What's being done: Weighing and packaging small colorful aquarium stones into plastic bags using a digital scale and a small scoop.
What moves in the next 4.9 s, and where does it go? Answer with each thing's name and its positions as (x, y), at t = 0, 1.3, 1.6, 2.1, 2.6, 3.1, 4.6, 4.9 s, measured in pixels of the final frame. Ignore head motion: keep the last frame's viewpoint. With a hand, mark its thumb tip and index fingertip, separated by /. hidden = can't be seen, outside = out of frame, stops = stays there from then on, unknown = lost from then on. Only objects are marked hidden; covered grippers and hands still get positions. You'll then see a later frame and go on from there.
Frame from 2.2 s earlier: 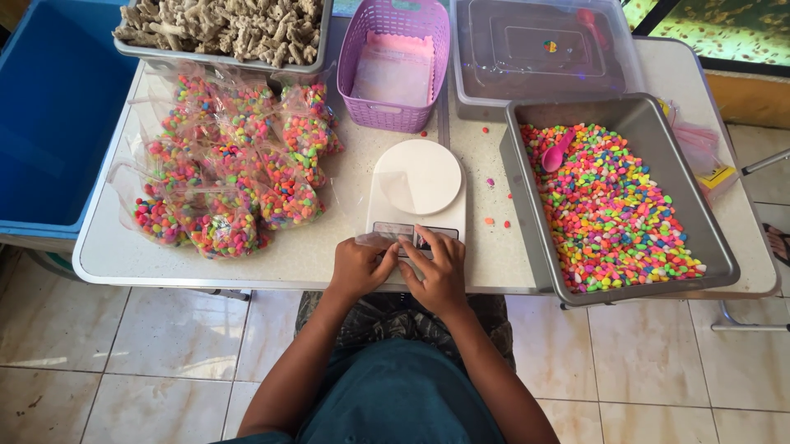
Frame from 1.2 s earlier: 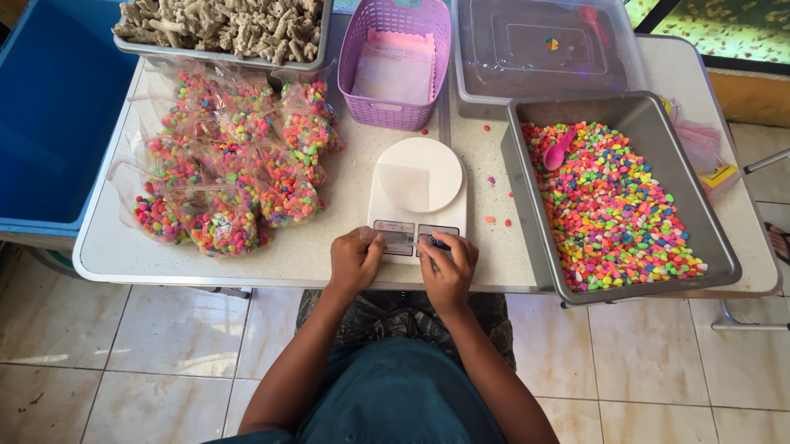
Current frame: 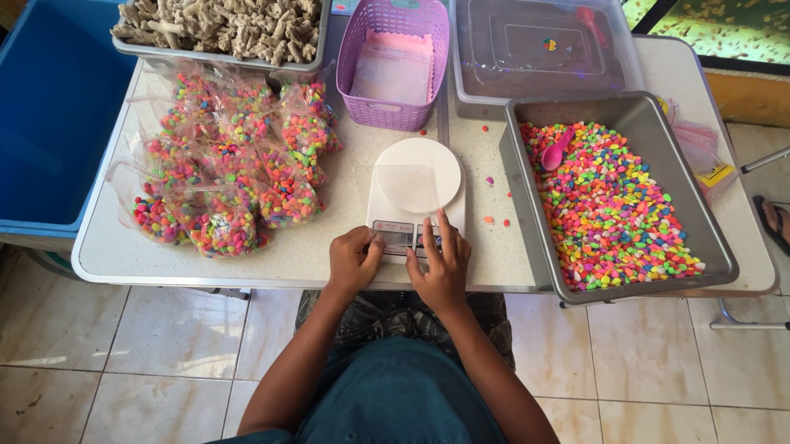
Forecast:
left hand: (378, 236)/(376, 251) (401, 257)/(388, 263) (406, 263)/(397, 264) (408, 263)/(393, 268) (408, 262)/(392, 271) (397, 249)/(386, 259) (427, 236)/(409, 159) (420, 225)/(396, 157)
right hand: (411, 248)/(423, 220) (427, 245)/(422, 225) (417, 243)/(421, 224) (410, 244)/(427, 220) (413, 241)/(448, 215) (423, 242)/(428, 227) (441, 210)/(433, 192) (426, 245)/(445, 194)

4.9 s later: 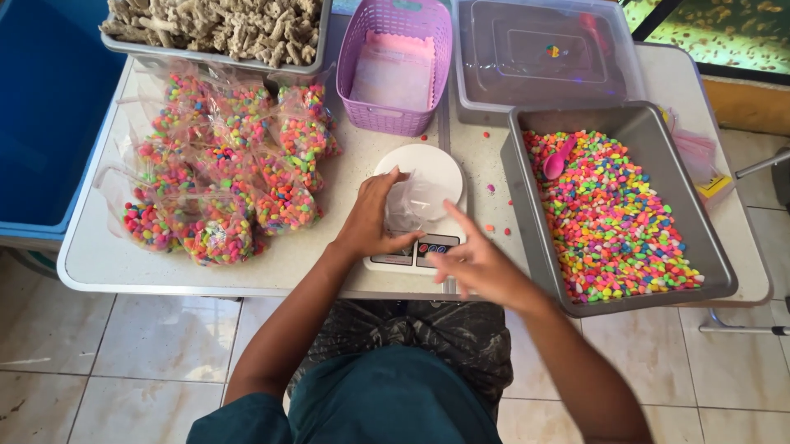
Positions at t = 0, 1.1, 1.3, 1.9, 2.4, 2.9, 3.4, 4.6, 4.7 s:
clear plastic bag: (412, 206) (402, 200) (402, 200) (417, 181) stops
small pink plastic scoop: (557, 162) (584, 178) (569, 190) (569, 198) (557, 175) (449, 164) (443, 157) (554, 111) (581, 144)
left hand: (421, 235)/(398, 167) (408, 225)/(374, 170) (409, 225)/(371, 167) (424, 195)/(404, 141) (421, 198)/(396, 145) (427, 203)/(403, 147) (429, 205)/(405, 147) (420, 202)/(406, 139) (405, 201)/(387, 143)
right hand: (429, 259)/(447, 205) (601, 180)/(597, 183) (575, 193)/(574, 190) (575, 202)/(580, 213) (571, 174)/(572, 180) (464, 173)/(456, 164) (458, 157)/(457, 150) (541, 124)/(549, 148) (580, 147)/(592, 168)

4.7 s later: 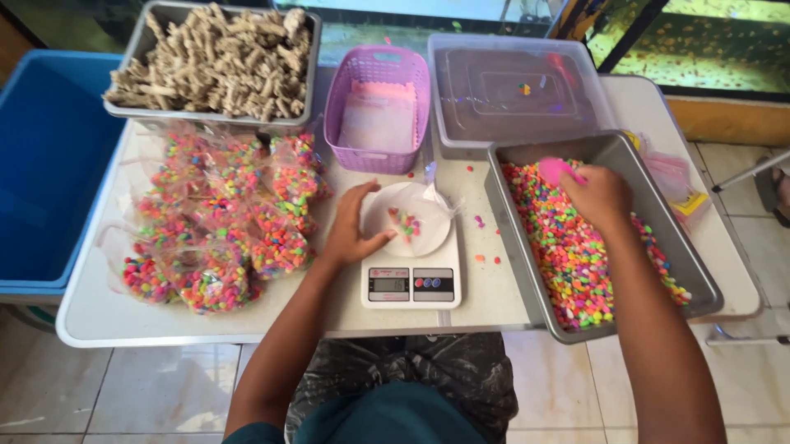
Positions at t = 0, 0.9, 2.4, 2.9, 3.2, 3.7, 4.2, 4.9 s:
small pink plastic scoop: (558, 171) (589, 196) (546, 191) (446, 193) (432, 190) (500, 166) (565, 189) (533, 204)
right hand: (557, 174)/(572, 192) (597, 203)/(587, 191) (553, 194)/(548, 179) (462, 203)/(450, 180) (448, 202)/(432, 184) (512, 173)/(506, 156) (573, 193)/(565, 180) (537, 209)/(526, 200)

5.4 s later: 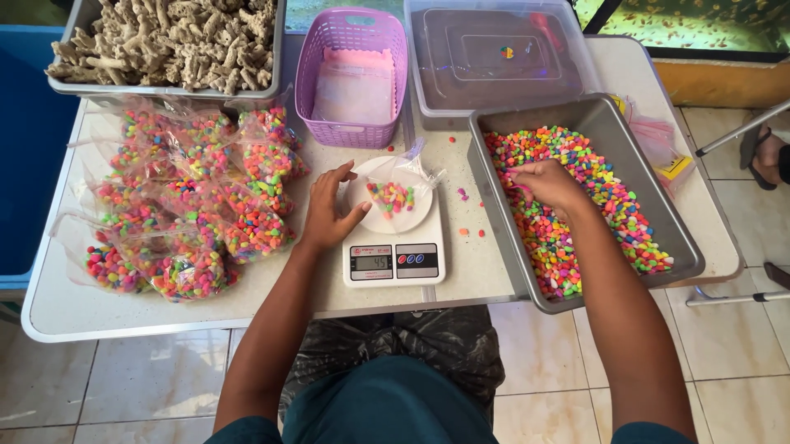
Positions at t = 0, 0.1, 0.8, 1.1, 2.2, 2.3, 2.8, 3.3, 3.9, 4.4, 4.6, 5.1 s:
small pink plastic scoop: (515, 179) (512, 179) (511, 158) (448, 159) (546, 134) (560, 141) (515, 162) (508, 177) (483, 152) (414, 173) stops
right hand: (516, 177)/(512, 171) (515, 176)/(512, 170) (521, 158)/(518, 149) (458, 156)/(452, 146) (550, 141)/(554, 125) (563, 147)/(567, 134) (515, 167)/(516, 156) (515, 171)/(512, 175) (488, 150)/(486, 144) (435, 182)/(414, 167) (440, 181)/(422, 163) (431, 194)/(432, 196)

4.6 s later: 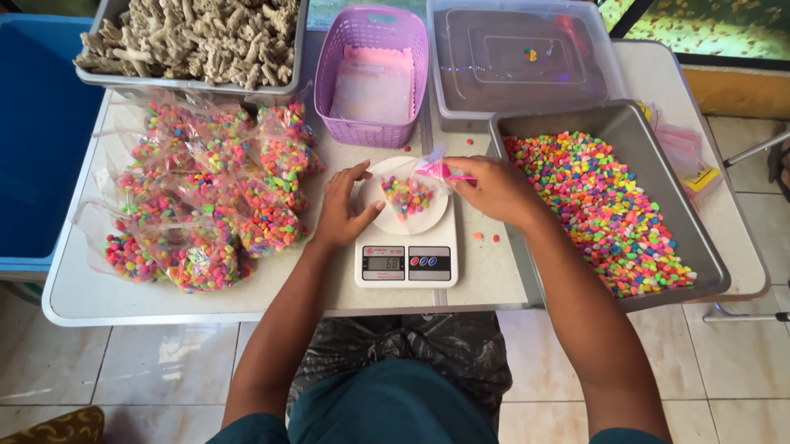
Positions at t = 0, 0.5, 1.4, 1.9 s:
small pink plastic scoop: (436, 171) (434, 173) (550, 146) (531, 145)
right hand: (457, 181)/(439, 162) (446, 194)/(448, 196) (558, 151)/(559, 149) (538, 154)/(529, 140)

